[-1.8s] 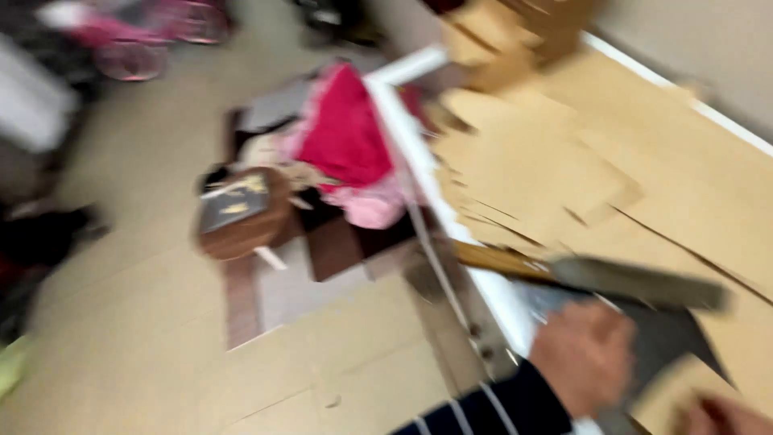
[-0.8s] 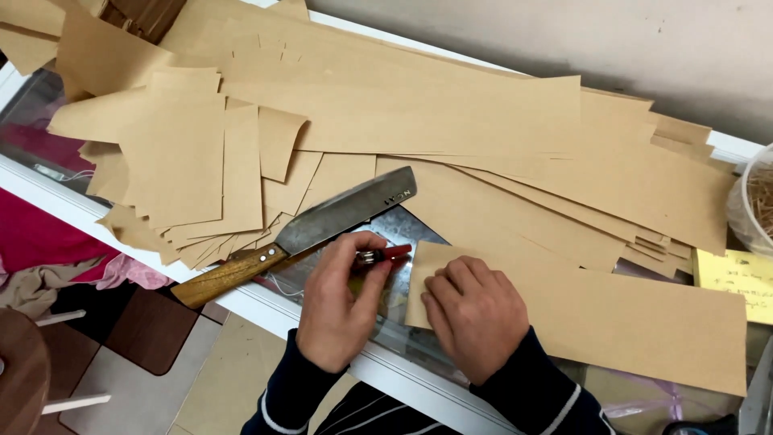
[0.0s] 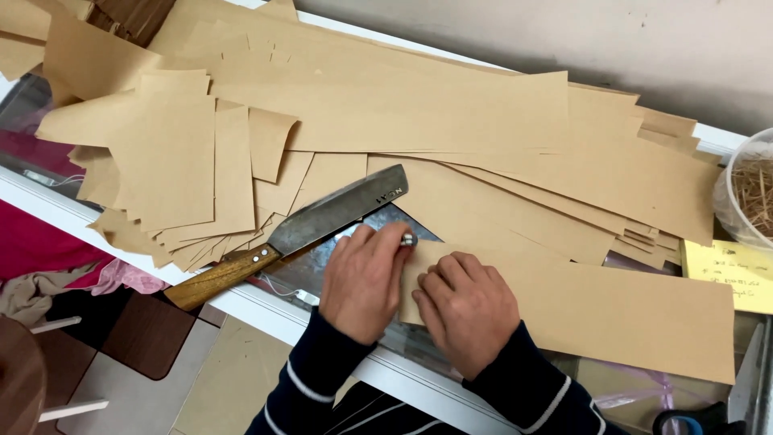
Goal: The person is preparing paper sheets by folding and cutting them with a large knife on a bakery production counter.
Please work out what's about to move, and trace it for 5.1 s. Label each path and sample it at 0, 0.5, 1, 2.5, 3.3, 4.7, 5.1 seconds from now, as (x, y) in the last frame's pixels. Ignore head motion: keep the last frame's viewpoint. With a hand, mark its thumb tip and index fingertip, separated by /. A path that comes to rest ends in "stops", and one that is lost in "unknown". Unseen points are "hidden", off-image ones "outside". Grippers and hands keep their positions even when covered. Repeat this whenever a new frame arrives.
red lighter: (405, 243) (403, 221) (402, 240) (396, 292) (390, 303) (387, 309) (361, 295)
brown paper strip: (570, 312) (571, 311) (569, 311) (569, 310) (573, 309) (573, 329) (548, 296)
left hand: (403, 247)/(408, 241) (403, 226)/(405, 218) (402, 251)/(405, 243) (396, 299)/(396, 280) (390, 309)/(396, 291) (387, 311)/(384, 290) (359, 286)/(339, 257)
right hand: (417, 290)/(428, 288) (418, 290)/(427, 287) (420, 292)/(427, 287) (424, 293)/(430, 288) (424, 291)/(429, 284) (422, 289)/(428, 283) (436, 273)/(436, 257)

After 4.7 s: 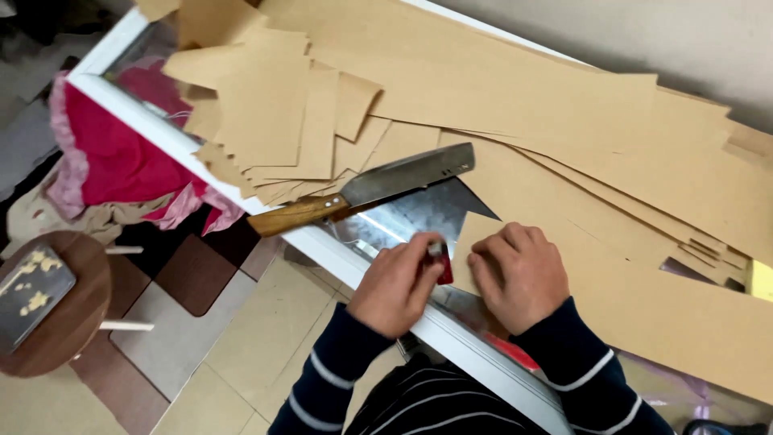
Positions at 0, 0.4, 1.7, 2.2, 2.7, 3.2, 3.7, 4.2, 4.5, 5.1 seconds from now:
large knife with wooden handle: (365, 191) (365, 191) (365, 191) (365, 191) (365, 191) (365, 191) (367, 187) (369, 190) (347, 208) (372, 213)
red lighter: (441, 262) (411, 256) (414, 251) (415, 212) stops
brown paper strip: (616, 317) (597, 283) hidden (508, 272) (488, 261) (494, 272) (540, 285) (558, 284) (555, 285) (582, 288)
left hand: (438, 267)/(438, 248) (416, 242)/(401, 214) (423, 230)/(408, 217) (425, 232)/(418, 247) (409, 210)/(409, 225) (410, 212)/(414, 225) (354, 213)/(340, 180) (348, 218)/(339, 180) (336, 233)/(316, 211) (360, 237)/(343, 209)
right hand: (472, 257)/(477, 253) (489, 244)/(490, 230) unknown

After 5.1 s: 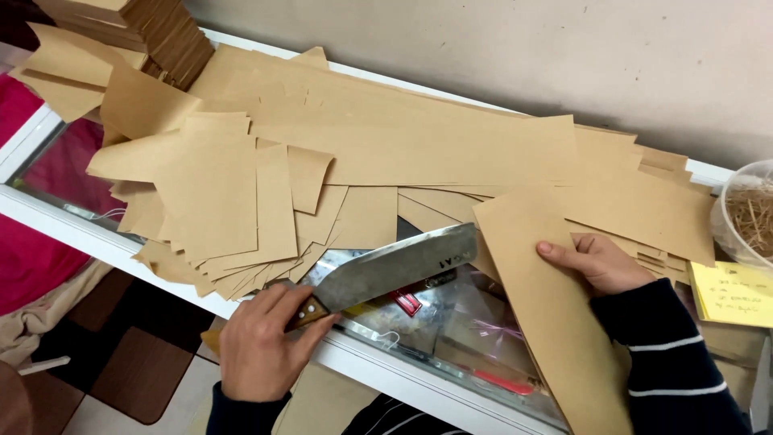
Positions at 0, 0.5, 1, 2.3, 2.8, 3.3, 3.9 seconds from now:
large knife with wooden handle: (343, 288) (351, 284) (366, 277) (374, 284) (390, 278) (402, 276) (378, 280)
brown paper strip: (556, 317) (558, 317) (547, 320) (525, 326) (520, 329) stops
left hand: (336, 317)/(311, 291) (345, 313)/(321, 287) (363, 308)/(336, 286) (372, 312)/(345, 292) (385, 308)/(356, 285) (395, 305)/(369, 283) (377, 311)/(349, 288)
right hand: (540, 250)/(530, 259) (543, 251)/(530, 259) (532, 254)/(521, 262) (509, 270)/(502, 278) (507, 272)/(499, 282) (500, 278)/(493, 289) (503, 273)/(495, 281)

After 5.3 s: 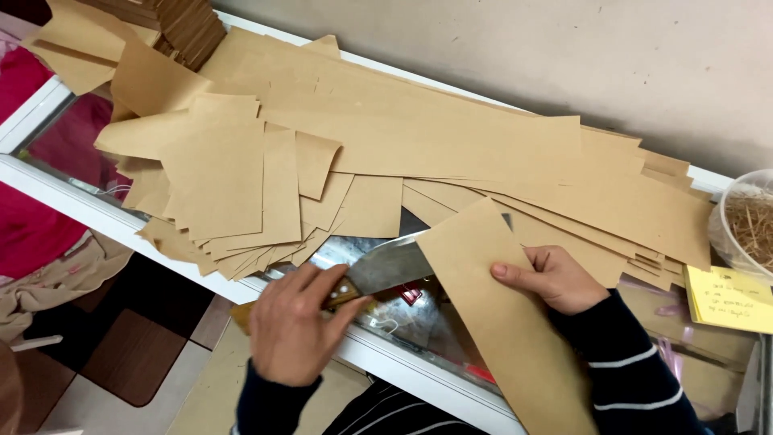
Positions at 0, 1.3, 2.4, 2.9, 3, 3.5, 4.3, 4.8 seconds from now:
large knife with wooden handle: (374, 271) (390, 272) (375, 279) (403, 269) (391, 269) (408, 269) (392, 271) (392, 269)
brown paper strip: (505, 320) (500, 330) (513, 330) (509, 331) (513, 328) (506, 332) stops
left hand: (366, 303)/(343, 276) (389, 304)/(362, 278) (373, 310)/(347, 279) (400, 298)/(373, 269) (387, 302)/(358, 270) (401, 299)/(375, 266) (387, 304)/(362, 271) (385, 301)/(362, 267)
right hand: (494, 272)/(488, 283) (487, 278)/(482, 292) (496, 275)/(487, 288) (496, 277)/(499, 295) (501, 275)/(496, 288) (494, 278)/(491, 294) stops

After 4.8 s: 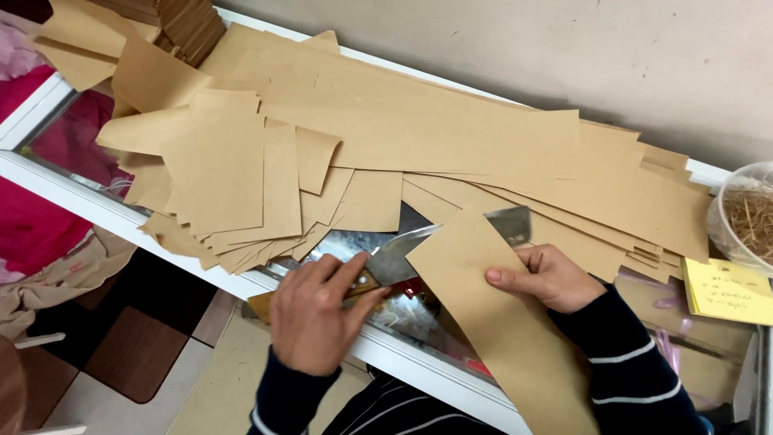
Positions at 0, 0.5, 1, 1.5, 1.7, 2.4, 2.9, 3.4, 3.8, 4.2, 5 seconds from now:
large knife with wooden handle: (391, 262) (406, 263) (381, 264) (405, 262) (403, 258) (309, 215) (313, 208) stops
brown paper strip: (502, 329) (500, 331) (502, 331) (496, 333) (494, 333) (503, 314) (528, 277) (531, 267) (447, 287) (376, 230) (450, 272)
left hand: (384, 294)/(361, 261) (398, 293)/(375, 260) (374, 298)/(351, 263) (396, 291)/(374, 259) (394, 288)/(373, 255) (310, 243)/(282, 222) (311, 235)/(290, 213) (395, 274)/(385, 249) (382, 238)/(390, 258) (280, 215)/(285, 226) (469, 309)/(478, 266)
right hand: (489, 276)/(492, 289) (483, 279)/(480, 295) (484, 281)/(479, 292) (477, 285)/(474, 299) (477, 287)/(472, 298) (491, 264)/(473, 260) (518, 213)/(519, 215) (549, 185)/(541, 210) (442, 226)/(461, 252) (493, 273)/(491, 277) (515, 267)/(510, 273)

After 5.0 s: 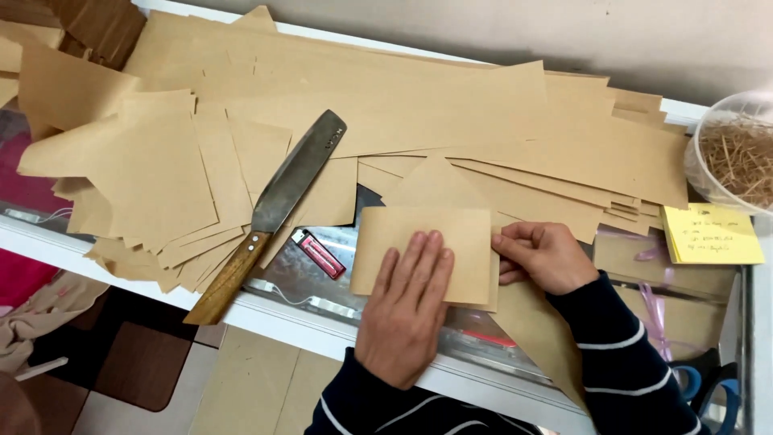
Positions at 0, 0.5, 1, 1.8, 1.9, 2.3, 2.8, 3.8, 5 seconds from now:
brown paper strip: (425, 256) (427, 262) (429, 259) (428, 265) (429, 266) (428, 265) (427, 264) (441, 269) (466, 268)
left hand: (445, 295)/(449, 251) (474, 313)/(462, 259) (401, 280)/(387, 230) (395, 278)/(386, 238) (395, 278)/(386, 239) (393, 277)/(387, 239) (389, 275)/(386, 238) (389, 285)/(392, 243) (416, 286)/(411, 242)
right hand: (493, 240)/(489, 245) (491, 239)/(488, 254) (488, 247)/(493, 256) (490, 250)/(499, 259) (490, 250)/(499, 259) (489, 250)/(498, 261) (488, 250)/(498, 259) (498, 250)/(510, 262) (529, 249)/(540, 265)

